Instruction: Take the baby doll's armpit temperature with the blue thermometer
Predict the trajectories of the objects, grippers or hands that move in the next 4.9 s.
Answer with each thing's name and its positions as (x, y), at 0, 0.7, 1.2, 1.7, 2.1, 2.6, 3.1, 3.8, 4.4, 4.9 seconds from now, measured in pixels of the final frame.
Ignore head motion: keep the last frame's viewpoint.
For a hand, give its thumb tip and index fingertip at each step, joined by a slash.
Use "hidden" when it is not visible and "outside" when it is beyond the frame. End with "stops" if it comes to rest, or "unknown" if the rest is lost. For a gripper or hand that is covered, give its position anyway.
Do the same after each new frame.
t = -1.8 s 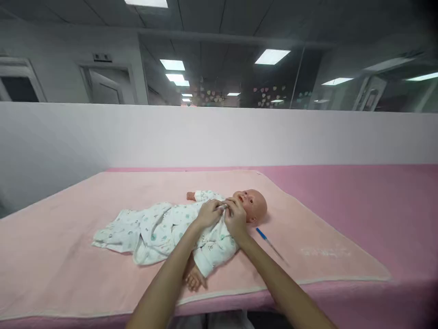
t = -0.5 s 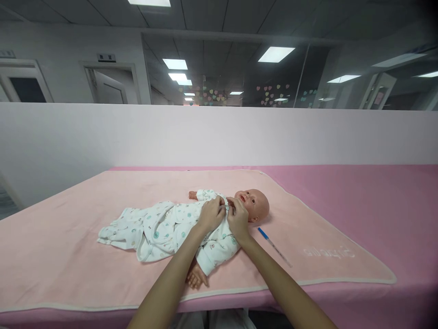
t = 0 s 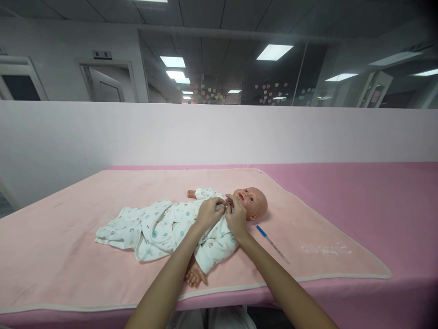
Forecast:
left hand: (223, 207)/(226, 205) (222, 210)/(226, 207) (221, 209)/(226, 207) (207, 196)/(209, 197) (212, 209)/(214, 208) (207, 213)/(214, 207) (208, 213)/(214, 209) (208, 213)/(213, 200) stops
right hand: (231, 205)/(225, 196) (232, 207)/(224, 196) (231, 208)/(223, 198) (225, 207)/(217, 201) (217, 209)/(214, 206) (217, 208)/(216, 209) stops

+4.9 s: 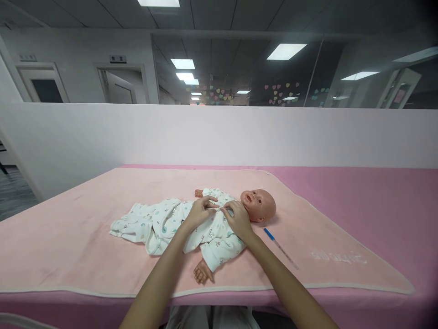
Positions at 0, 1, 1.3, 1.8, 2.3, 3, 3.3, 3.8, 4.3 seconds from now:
left hand: (214, 211)/(218, 202) (215, 212)/(221, 210) (215, 212)/(222, 208) (216, 213)/(219, 211) (201, 222)/(204, 212) (200, 215)/(203, 214) stops
right hand: (222, 208)/(223, 211) (224, 208)/(224, 211) (224, 208)/(224, 211) (224, 208)/(224, 212) (224, 210)/(219, 209) (205, 210)/(206, 213) stops

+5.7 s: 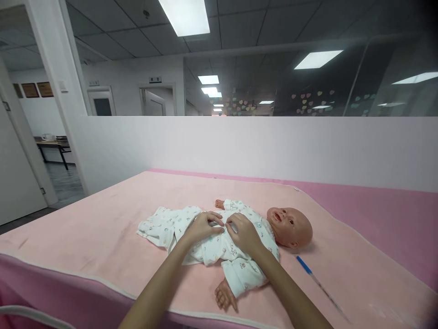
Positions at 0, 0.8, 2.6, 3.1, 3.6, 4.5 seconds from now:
blue-capped thermometer: (322, 287) (322, 287) (322, 287) hidden hidden (264, 227)
right hand: (230, 224)/(227, 227) (230, 224)/(228, 227) (311, 252)/(307, 250) unknown

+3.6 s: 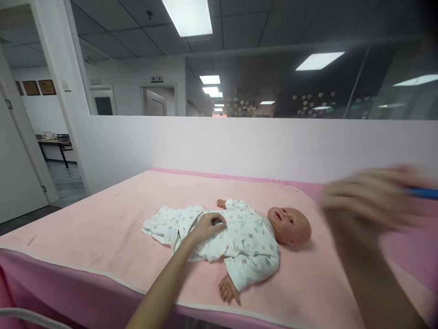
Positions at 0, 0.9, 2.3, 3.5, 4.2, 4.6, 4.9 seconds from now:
blue-capped thermometer: hidden (267, 226) (255, 201) (308, 283) (307, 279) stops
left hand: (225, 226)/(226, 226) (225, 226)/(226, 228) (225, 226)/(226, 227) (253, 219)/(255, 215) (257, 225)/(260, 226) stops

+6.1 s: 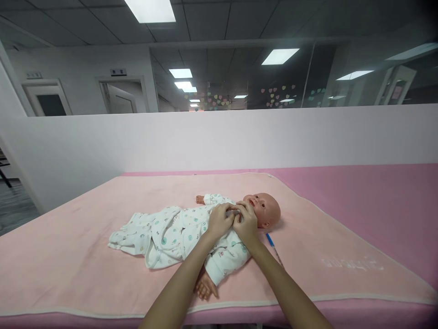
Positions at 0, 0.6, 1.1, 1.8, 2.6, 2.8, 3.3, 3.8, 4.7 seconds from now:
left hand: (232, 214)/(236, 210) (233, 213)/(238, 210) (234, 213)/(236, 212) (218, 215)/(224, 213) (216, 218)/(220, 217) (216, 220)/(221, 217) (218, 220)/(219, 218) (218, 216)/(219, 215) (218, 218)/(220, 212)
right hand: (241, 216)/(231, 209) (240, 216)/(231, 210) (241, 216)/(231, 210) (229, 212)/(228, 212) (226, 213)/(226, 204) (227, 212)/(226, 207) (229, 213)/(226, 212) (232, 216)/(230, 218) (233, 216)/(231, 218)

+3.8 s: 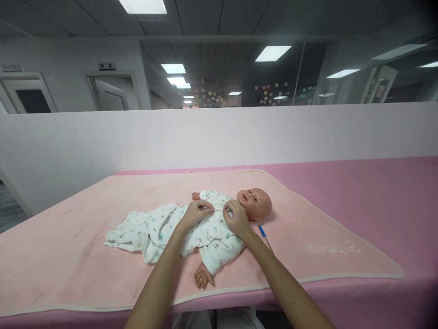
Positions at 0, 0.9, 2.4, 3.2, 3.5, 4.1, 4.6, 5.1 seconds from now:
left hand: (214, 211)/(215, 210) (214, 213)/(216, 208) (214, 211)/(214, 211) (199, 210)/(197, 218) (195, 216)/(198, 216) (196, 217)/(196, 216) (196, 215)/(195, 216) (193, 213)/(197, 216)
right hand: (227, 211)/(225, 213) (228, 211)/(226, 213) (228, 207)/(226, 211) (221, 208)/(217, 207) (200, 214)/(198, 216) (202, 218)/(197, 216) stops

